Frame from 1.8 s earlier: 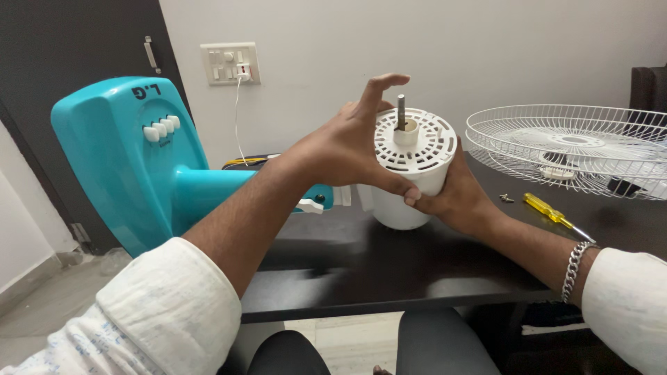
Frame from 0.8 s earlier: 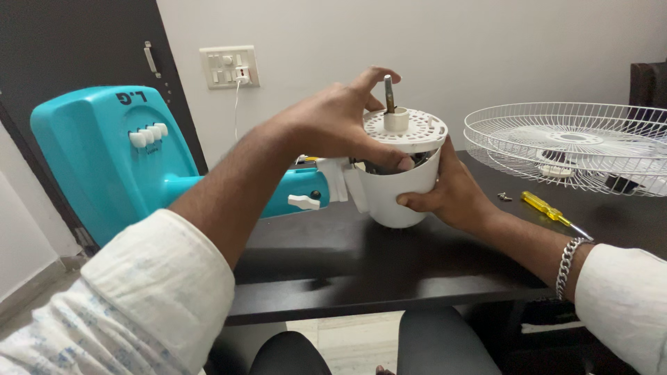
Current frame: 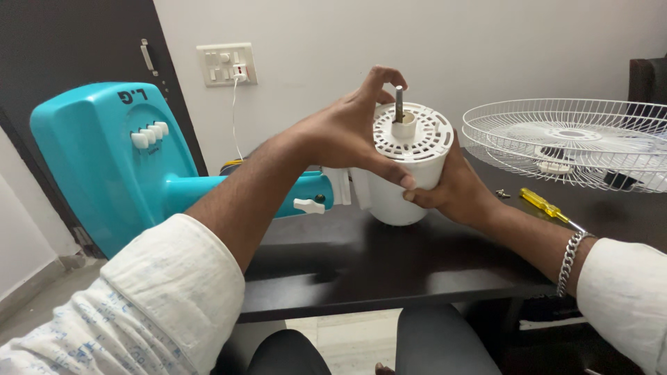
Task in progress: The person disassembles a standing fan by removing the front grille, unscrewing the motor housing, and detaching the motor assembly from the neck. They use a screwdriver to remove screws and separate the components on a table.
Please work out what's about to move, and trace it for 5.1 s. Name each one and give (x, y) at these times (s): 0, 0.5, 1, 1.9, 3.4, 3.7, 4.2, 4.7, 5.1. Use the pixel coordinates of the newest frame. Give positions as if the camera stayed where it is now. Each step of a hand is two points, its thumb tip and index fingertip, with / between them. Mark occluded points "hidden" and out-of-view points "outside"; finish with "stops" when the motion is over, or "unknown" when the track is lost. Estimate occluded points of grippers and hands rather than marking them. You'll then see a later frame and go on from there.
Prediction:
teal table fan body with white motor housing: (198, 190) (188, 184) (227, 178) (251, 189) (221, 185) (221, 183) (256, 185) (233, 185) (207, 171)
white perforated motor cover: (410, 132) (413, 125) (442, 124) (448, 135) (441, 135) (441, 134) (446, 133) (441, 127) (439, 128)
left hand: (406, 189)/(402, 78) (405, 179)/(400, 67) (441, 171)/(425, 72) (438, 199)/(444, 72) (425, 184)/(440, 76) (430, 183)/(434, 73) (465, 182)/(419, 95) (447, 172)/(422, 66) (433, 168)/(430, 62)
right hand: (404, 194)/(424, 121) (413, 190)/(431, 119) (438, 180)/(459, 118) (428, 198)/(448, 116) (424, 207)/(452, 121) (424, 206)/(456, 115) (427, 190)/(426, 152) (424, 198)/(455, 122) (418, 197)/(453, 124)

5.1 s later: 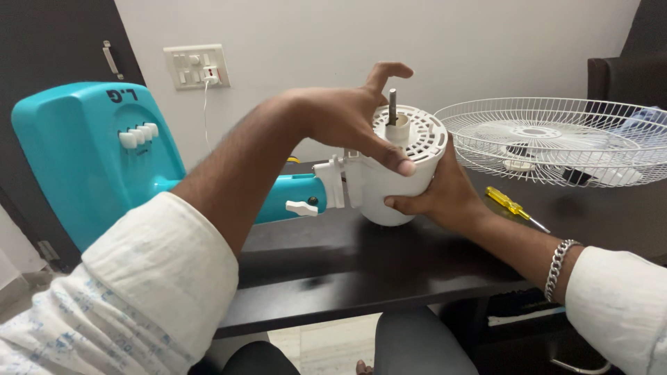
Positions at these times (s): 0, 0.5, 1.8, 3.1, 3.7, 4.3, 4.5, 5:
teal table fan body with white motor housing: (167, 184) (178, 192) (229, 188) (231, 182) (236, 176) stops
white perforated motor cover: (406, 134) (398, 137) (409, 146) (400, 153) (407, 149) (398, 146) (398, 146) (404, 150)
left hand: (400, 176)/(396, 68) (359, 180)/(362, 81) (383, 186)/(365, 119) (379, 206)/(361, 147) (371, 204)/(361, 147) (368, 200)/(366, 139) (369, 200)/(369, 134) (371, 202)/(375, 134)
right hand: (389, 202)/(421, 129) (392, 195)/(436, 105) (414, 211)/(442, 102) (414, 198)/(382, 115) (353, 143)/(361, 131) (344, 143)/(360, 138) (333, 137)/(364, 124) (328, 127)/(373, 111)

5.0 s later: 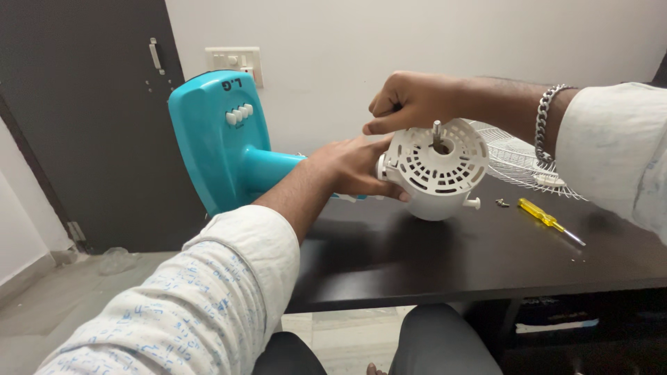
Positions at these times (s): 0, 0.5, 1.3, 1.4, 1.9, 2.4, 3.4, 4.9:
teal table fan body with white motor housing: (273, 169) (276, 166) (278, 169) (278, 166) (270, 161) (262, 161) (263, 162) (297, 169)
white perforated motor cover: (438, 157) (438, 160) (434, 165) (428, 168) (423, 155) (442, 163) (450, 165) (435, 177)
left hand: (403, 204)/(408, 141) (403, 206)/(409, 145) (397, 207)/(405, 152) (393, 207)/(404, 156) (391, 202)/(408, 121) (421, 227)/(476, 103) (415, 215)/(473, 116) (435, 230)/(425, 126)
right hand: (368, 131)/(411, 118) (369, 127)/(411, 124) (517, 29)/(472, 53) (532, 98)/(470, 92) (425, 213)/(452, 130) (430, 215)/(444, 135) (426, 220)/(466, 138) (426, 236)/(465, 148)

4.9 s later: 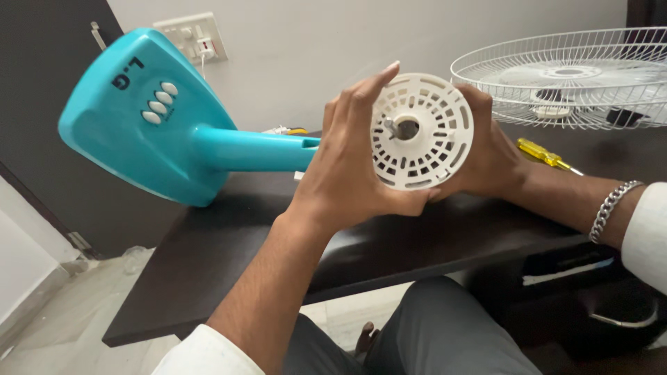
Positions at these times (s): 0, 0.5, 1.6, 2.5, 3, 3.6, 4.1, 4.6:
teal table fan body with white motor housing: (250, 151) (246, 156) (246, 156) (240, 156) (233, 156) (232, 156) (230, 158) (236, 158)
white perforated motor cover: (415, 131) (417, 121) (408, 114) (418, 89) (421, 93) (419, 95) (422, 102) (423, 98)
left hand: (426, 194)/(391, 68) (431, 201)/(399, 52) (439, 169)/(367, 69) (443, 134)/(404, 62) (433, 152)/(417, 56) (430, 154)/(415, 61) (428, 160)/(431, 65) (428, 158)/(426, 67)
right hand: (420, 199)/(450, 86) (418, 192)/(451, 77) (416, 172)/(440, 81) (426, 152)/(455, 61) (427, 153)/(459, 66) (426, 155)/(460, 68) stops

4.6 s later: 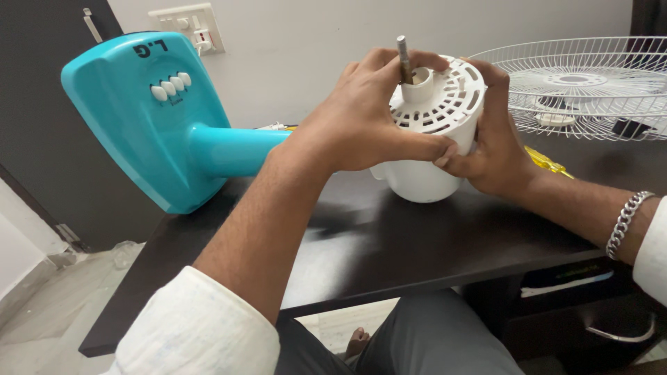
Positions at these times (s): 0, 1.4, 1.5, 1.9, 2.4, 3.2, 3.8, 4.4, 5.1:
teal table fan body with white motor housing: (240, 151) (199, 150) (190, 153) (184, 166) (201, 169) (183, 176) (186, 170) (207, 180) (189, 190)
white perforated motor cover: (434, 97) (416, 106) (412, 105) (410, 111) (422, 110) (421, 101) (424, 100) (432, 112) (430, 115)
left hand: (436, 158)/(438, 65) (372, 163)/(365, 46) (367, 162)/(356, 48) (362, 161)/(345, 57) (386, 171)/(358, 54) (383, 144)/(347, 32) (394, 166)/(376, 30) (436, 186)/(413, 53) (429, 182)/(416, 61)
right hand: (433, 160)/(474, 68) (426, 174)/(458, 76) (420, 179)/(453, 74) (419, 186)/(447, 80) (427, 173)/(437, 102) (435, 177)/(442, 97) (429, 166)/(442, 95) (422, 189)/(466, 71) (416, 197)/(467, 78)

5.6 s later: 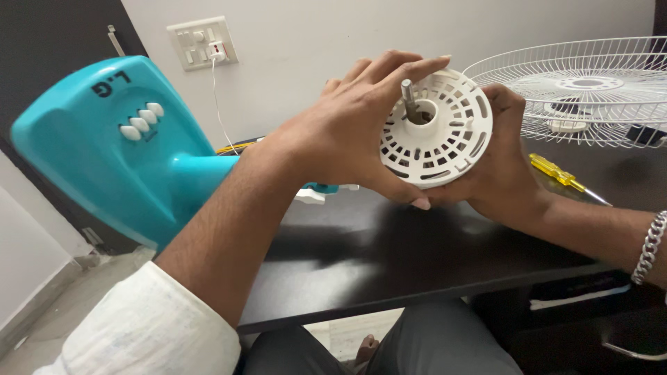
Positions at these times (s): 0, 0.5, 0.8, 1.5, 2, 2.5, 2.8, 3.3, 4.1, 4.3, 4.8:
teal table fan body with white motor housing: (203, 177) (260, 176) (218, 174) (265, 149) (264, 155) (261, 155) (261, 155) (264, 153) (240, 158) (237, 159) (237, 163)
white perforated motor cover: (430, 127) (418, 141) (425, 152) (402, 214) (405, 219) (402, 220) (404, 220) (361, 226) (323, 241) (314, 245) (290, 255)
left hand: (409, 212)/(441, 61) (419, 86)/(430, 63) (462, 111)/(441, 91) (421, 197)/(432, 169) (436, 203)/(441, 176) (437, 200)/(434, 178) (436, 205)/(431, 167) (386, 242)/(366, 162) (325, 238)/(293, 181) (318, 235)/(291, 175) (298, 252)/(307, 184)
right hand: (418, 189)/(469, 102) (420, 184)/(472, 108) (430, 159)/(473, 107) (445, 236)/(446, 176) (463, 184)/(436, 130) (452, 193)/(430, 138) (450, 189)/(433, 132) (409, 227)/(407, 157) (348, 250)/(352, 170) (347, 255)/(346, 173) (334, 255)/(319, 188)

